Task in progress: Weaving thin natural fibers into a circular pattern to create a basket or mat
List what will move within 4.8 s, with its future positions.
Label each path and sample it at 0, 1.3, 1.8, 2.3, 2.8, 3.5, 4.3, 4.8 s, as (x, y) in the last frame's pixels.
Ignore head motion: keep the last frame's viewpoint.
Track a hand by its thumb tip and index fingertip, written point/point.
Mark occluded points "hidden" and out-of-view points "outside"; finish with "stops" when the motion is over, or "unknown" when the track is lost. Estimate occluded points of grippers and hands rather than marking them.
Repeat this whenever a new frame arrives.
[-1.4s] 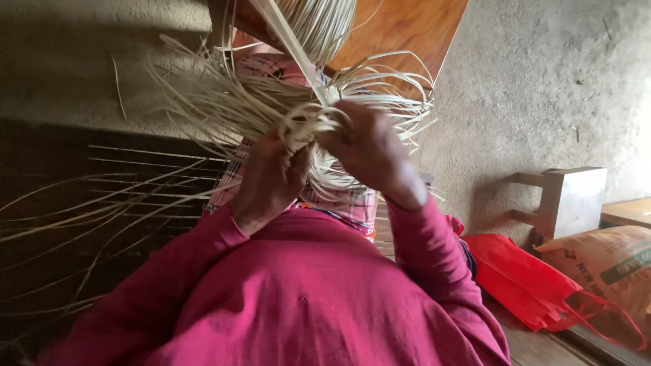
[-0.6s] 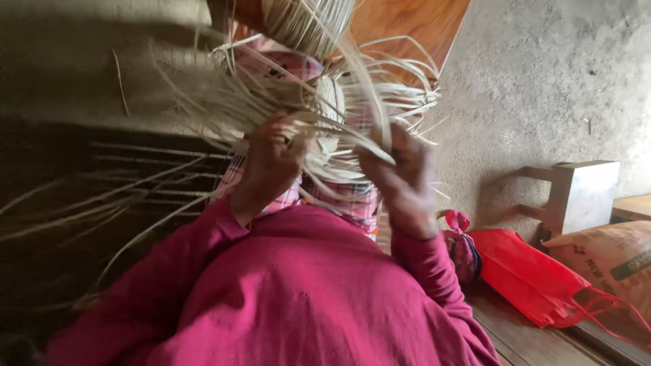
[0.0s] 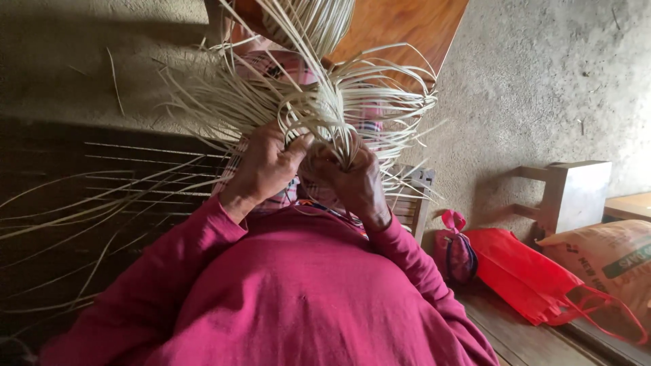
partly woven straw basket with loose fiber ends: (317, 122) (320, 120) (328, 121) (323, 122) (318, 122) (322, 122) (330, 124) (323, 126)
left hand: (310, 137)/(315, 125) (310, 137)/(304, 138) (326, 151)/(313, 148) (315, 142)/(295, 164) (316, 133)/(315, 127) (327, 123)/(315, 126) (310, 142)/(317, 117) (294, 114)/(286, 131)
right hand: (314, 164)/(321, 158) (504, 125)/(532, 100) (327, 127)/(342, 74) (390, 94)/(390, 111) (325, 116)/(320, 112) (317, 116)/(322, 114) (271, 213)/(240, 199) (326, 134)/(322, 121)

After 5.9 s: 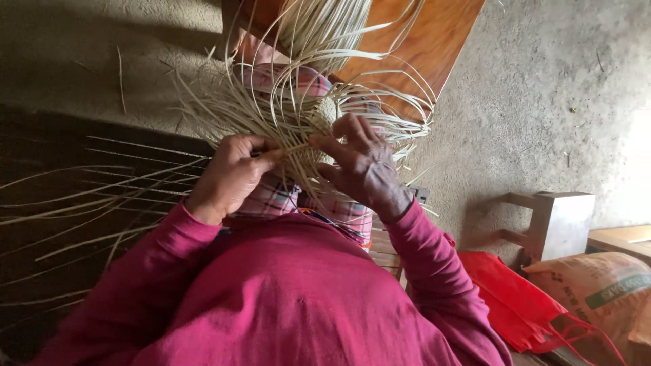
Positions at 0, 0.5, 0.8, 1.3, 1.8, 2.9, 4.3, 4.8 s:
right hand: (316, 163)/(310, 141) (296, 151)/(290, 147) (382, 131)/(364, 124) (294, 145)/(296, 147) (281, 156)/(297, 155) (303, 166)/(298, 164) (301, 161)/(296, 155) (291, 143)/(289, 141)

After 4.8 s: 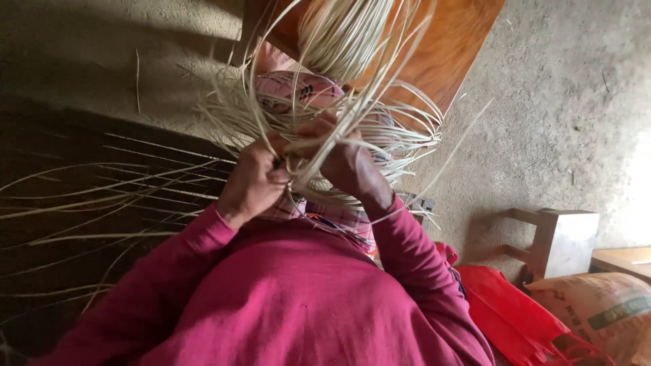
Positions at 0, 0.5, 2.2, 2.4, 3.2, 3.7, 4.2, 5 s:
partly woven straw basket with loose fiber ends: (317, 150) (311, 151) (318, 160) (318, 159) (330, 143) stops
left hand: (300, 161)/(304, 164) (295, 165)/(304, 165) (297, 177)/(309, 168) (303, 165)/(309, 166) (322, 147)/(318, 158) (328, 146)/(313, 160) (305, 92)/(286, 109) (330, 141)/(323, 155)
right hand: (299, 147)/(298, 145) (348, 144)/(354, 147) (329, 148)/(333, 145) (326, 173)/(323, 158) (546, 155)/(569, 163) (404, 140)/(456, 108) (320, 210)/(321, 174) (330, 214)/(324, 174)

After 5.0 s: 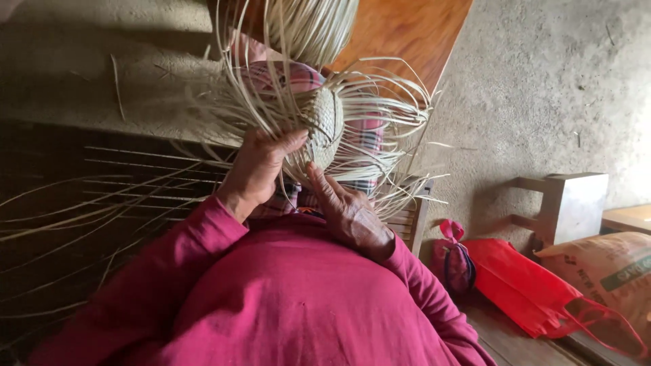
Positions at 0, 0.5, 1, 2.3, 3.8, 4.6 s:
left hand: (313, 130)/(308, 145) (314, 148)/(306, 161) (309, 128)/(309, 126) (300, 162)/(274, 136) (290, 156)/(291, 158) (283, 157)/(283, 151)
right hand: (323, 205)/(311, 164) (334, 211)/(314, 168) (314, 123)/(309, 114) (284, 129)/(298, 123) (289, 163)/(285, 152) (290, 170)/(292, 136)

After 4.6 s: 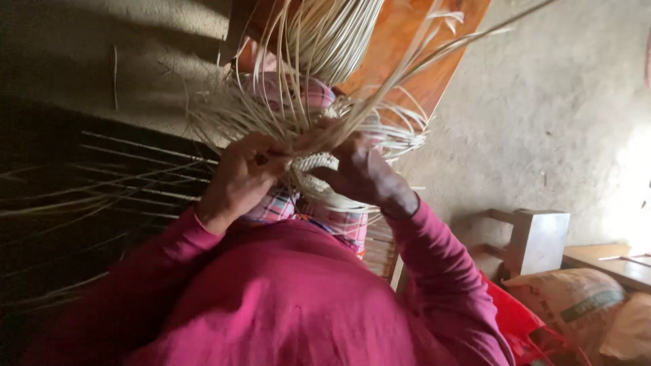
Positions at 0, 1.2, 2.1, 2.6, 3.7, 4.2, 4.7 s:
partly woven straw basket with loose fiber ends: (315, 150) (309, 159) (310, 158) (309, 160) (307, 161) (304, 162) (310, 165)
left hand: (289, 166)/(289, 161) (284, 162)/(283, 163) (282, 159)/(280, 171) (288, 164)/(284, 171) (295, 160)/(294, 161) (286, 165)/(285, 181) (296, 164)/(292, 171)
right hand: (295, 179)/(300, 147) (282, 156)/(287, 158) (293, 172)/(290, 173) (291, 158)/(298, 161) (296, 153)/(296, 142) (303, 162)/(302, 157) (300, 144)/(305, 132)

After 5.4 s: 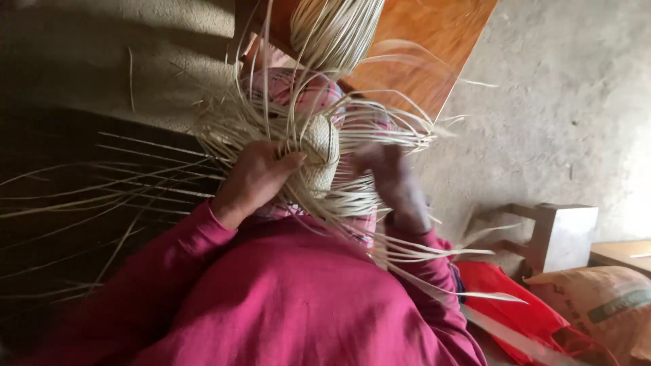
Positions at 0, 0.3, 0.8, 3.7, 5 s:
partly woven straw basket with loose fiber ends: (313, 155) (308, 152) (312, 156) (299, 156) (300, 157)
left hand: (302, 151)/(289, 174) (300, 149)/(292, 150) (300, 156)/(298, 148) (269, 169)/(278, 168) (268, 163)/(276, 172)
right hand: (368, 149)/(356, 167) (312, 143)/(313, 134) (303, 152)/(296, 152) (274, 160)/(276, 158) (283, 177)/(282, 168)

